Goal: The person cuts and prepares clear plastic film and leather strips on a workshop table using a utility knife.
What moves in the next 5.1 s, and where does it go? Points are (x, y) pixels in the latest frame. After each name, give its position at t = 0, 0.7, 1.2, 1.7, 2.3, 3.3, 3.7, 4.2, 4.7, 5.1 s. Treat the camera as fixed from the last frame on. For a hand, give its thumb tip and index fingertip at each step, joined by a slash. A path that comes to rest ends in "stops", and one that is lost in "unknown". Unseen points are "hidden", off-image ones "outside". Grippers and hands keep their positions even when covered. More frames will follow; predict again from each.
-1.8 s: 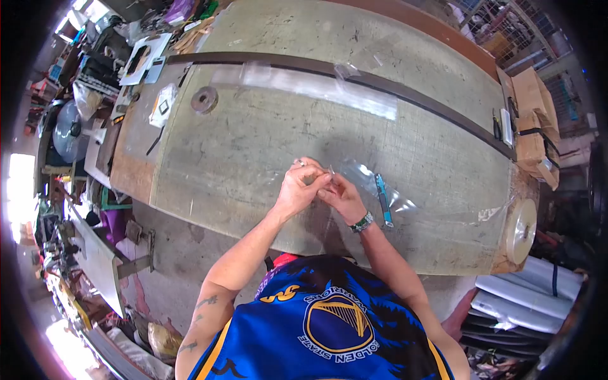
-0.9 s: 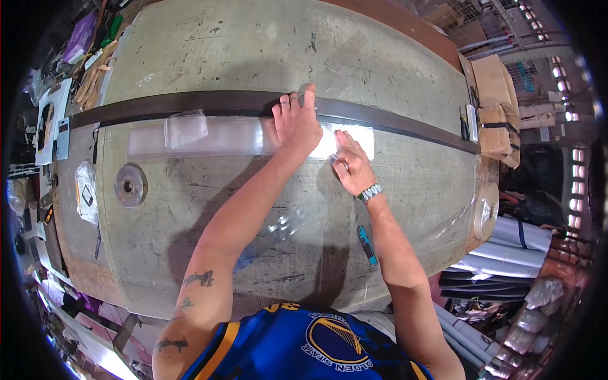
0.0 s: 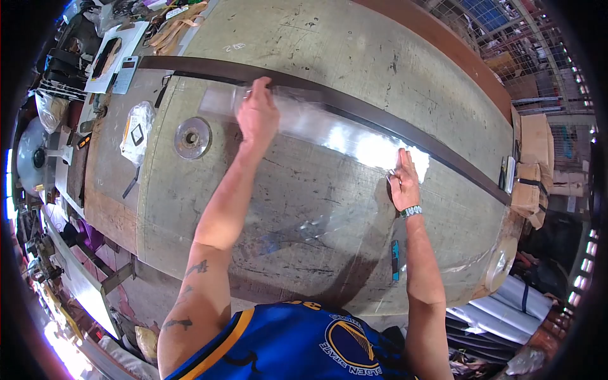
clear plastic film strip: (313, 228) (313, 227) (322, 223) (394, 182) (321, 127) (307, 125) (334, 135) (342, 138) (348, 134) (348, 134)
left hand: (269, 94)/(269, 80) (262, 100)/(259, 73) (285, 133)/(283, 99) (333, 214)/(339, 207) (218, 99)/(212, 102) (209, 100)/(195, 95) (208, 97)/(199, 93) (207, 96)/(200, 96) (338, 218)/(339, 199) (377, 253)/(381, 244)
right hand: (394, 177)/(394, 176) (394, 177)/(394, 174) (400, 185)/(399, 179) (482, 154)/(472, 151) (434, 154)/(433, 158) (421, 156)/(421, 158) (426, 169)/(433, 169) (432, 180)/(433, 174) (400, 271)/(407, 268) (396, 271)/(404, 266)

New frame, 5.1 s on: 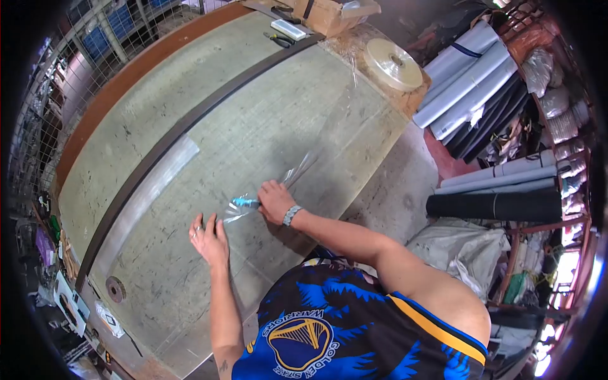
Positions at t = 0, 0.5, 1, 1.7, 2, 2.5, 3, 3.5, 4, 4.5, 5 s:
teal and black utility knife: (249, 202) (264, 144) (252, 162) (241, 163) (246, 156) stops
long clear plastic film tail: (261, 198) (232, 223) (215, 266) (199, 243) (220, 241) (233, 228) (275, 213) (251, 245) (224, 267) (225, 269) (215, 279)
left hand: (219, 222)/(212, 215) (194, 289)/(197, 292) (161, 340)/(165, 342) (134, 344)/(134, 344) (135, 349)/(136, 351) (131, 326)/(122, 335) (269, 228)/(262, 219) (257, 278)/(241, 262) (226, 295)/(210, 274) (217, 292)/(194, 270) (185, 329)/(182, 329)
right hand: (263, 207)/(261, 197) (280, 141)/(280, 136) (262, 155)/(259, 149) (244, 161)/(241, 156) (250, 217)/(243, 204) (265, 206)/(266, 200) (274, 222)/(271, 215) (271, 226)/(263, 225) (223, 276)/(219, 273) (236, 272)/(238, 269) (253, 217)/(259, 215)

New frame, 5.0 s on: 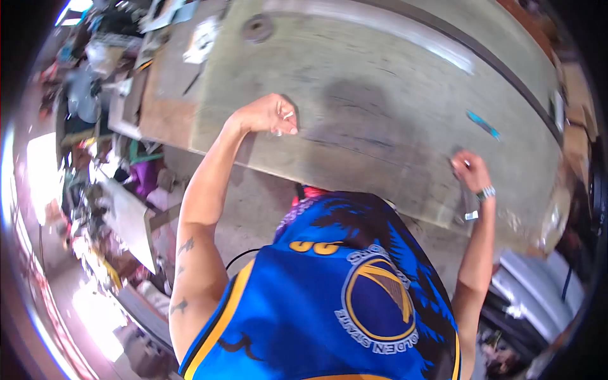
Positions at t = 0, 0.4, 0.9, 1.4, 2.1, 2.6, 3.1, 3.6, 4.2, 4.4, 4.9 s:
teal and black utility knife: (484, 125) (484, 125) (484, 125) (484, 125) (484, 125) (484, 125) (484, 125) (484, 125) (477, 121) (474, 125) (495, 159)
long clear plastic film tail: (371, 142) (308, 118) (318, 106) (300, 100) (345, 109) (359, 108) (362, 107) (408, 132) (432, 137) (431, 137) (427, 138)
left hand: (294, 134)/(289, 130) (211, 100)/(208, 99) (206, 83)/(197, 80) (203, 85)/(198, 84) (203, 83)/(199, 83) (203, 83)/(201, 82) (197, 86)/(182, 80) (413, 129)/(431, 132) (410, 131)/(431, 133) (409, 131)/(432, 134) (406, 129)/(430, 130)
right hand: (455, 161)/(458, 166) (444, 153)/(448, 157) (444, 150)/(448, 153) (442, 149)/(448, 152) (437, 147)/(444, 150) (439, 142)/(447, 145) (436, 146)/(446, 145) (438, 142)/(447, 137) (490, 132)/(493, 128) (487, 140)/(491, 133) (500, 148)/(493, 154)

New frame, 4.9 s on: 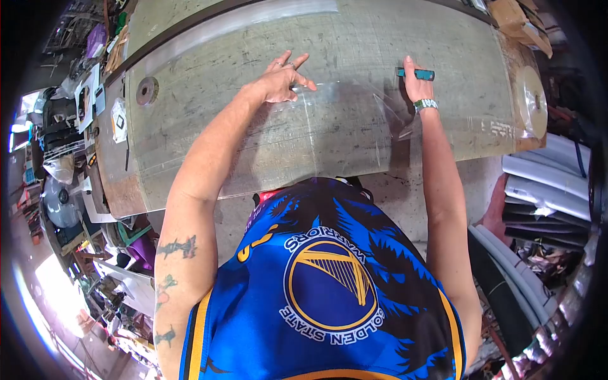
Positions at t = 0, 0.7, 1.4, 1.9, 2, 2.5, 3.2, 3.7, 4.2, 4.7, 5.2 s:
teal and black utility knife: (416, 73) (329, 111) (325, 100) (382, 103) (384, 82) (342, 64) (360, 77) stops
clear plastic film strip: hidden hidden hidden (223, 125) (219, 118) (243, 144) (259, 110) (219, 30) (228, 33) (258, 30) (227, 19)
long clear plastic film tail: (313, 95) (333, 91) (338, 90) (346, 74) stops
left hand: (290, 100)/(314, 86) (288, 97)/(314, 86) (287, 94)/(313, 82) (283, 99)/(312, 87) (284, 99)/(309, 85) (284, 126)/(276, 124) (227, 128)/(226, 126) (144, 63)/(143, 68) (148, 65)/(143, 70) (146, 62)/(141, 67) (341, 91)/(338, 75)
right hand: (405, 58)/(407, 69) (308, 96)/(309, 94) (298, 88)/(303, 91) (348, 105)/(348, 105) (366, 92)/(374, 89) (338, 91)/(338, 72) (370, 15)/(370, 19) outside outside (390, 10)/(395, 12) (370, 88)/(376, 84)

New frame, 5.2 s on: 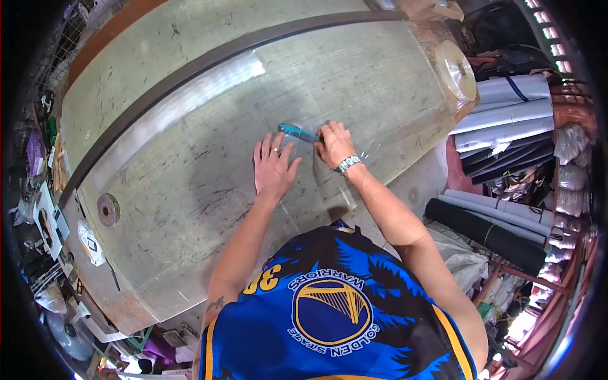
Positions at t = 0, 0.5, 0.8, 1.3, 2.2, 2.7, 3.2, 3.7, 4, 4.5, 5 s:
teal and black utility knife: (300, 133) (303, 99) (291, 102) (305, 103) (305, 103) (305, 103) (305, 103) (288, 100) (294, 124) (302, 154) (301, 151)
long clear plastic film tail: (304, 138) (297, 202) (331, 187) (322, 162) (398, 131) (402, 128) (363, 132) (302, 164) (281, 172) (280, 167) (328, 117)
left hand: (297, 159)/(289, 146) (278, 219)/(276, 216) (271, 228)/(270, 227) (247, 180)/(243, 184) (440, 121)/(436, 110) (399, 139)/(391, 128) (298, 172)/(277, 166) (278, 188)/(266, 190) (243, 185)/(230, 193) (227, 182)/(220, 182) (279, 151)/(264, 147)
right hand: (318, 143)/(323, 137) (326, 114)/(330, 109) (306, 116)/(309, 104) (407, 174)/(406, 163) (466, 145)/(464, 140) (442, 143)/(439, 126) (412, 148)/(409, 133) (305, 111)/(305, 99) (313, 127)/(312, 121) (338, 130)/(328, 125) (463, 145)/(462, 140)

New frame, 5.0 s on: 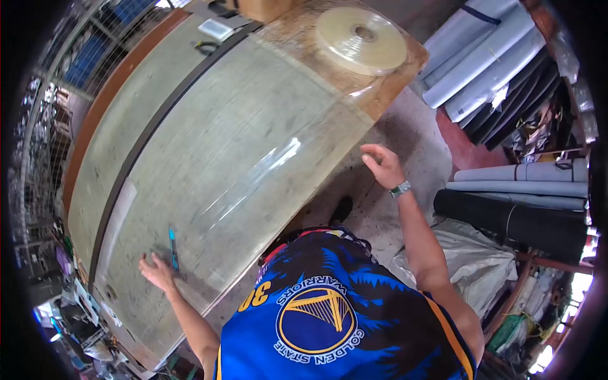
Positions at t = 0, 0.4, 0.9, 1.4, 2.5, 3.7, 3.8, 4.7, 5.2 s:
long clear plastic film tail: (257, 176) (257, 176) (315, 119) (312, 107) (322, 71) (276, 56) (284, 54) outside (262, 36)
left hand: (152, 255)/(143, 255) (333, 173)/(329, 167) (380, 99)/(374, 87) (370, 79)/(363, 69) (297, 76)/(288, 80) (199, 36)/(188, 39) (184, 54)/(173, 58) outside/(236, 1) (166, 93)/(169, 99)
right hand: (366, 157)/(364, 148) (533, 206)/(523, 199) (530, 142)/(513, 134) (466, 52)/(450, 50) outside (371, 76)/(368, 74) (397, 62)/(395, 60) outside outside

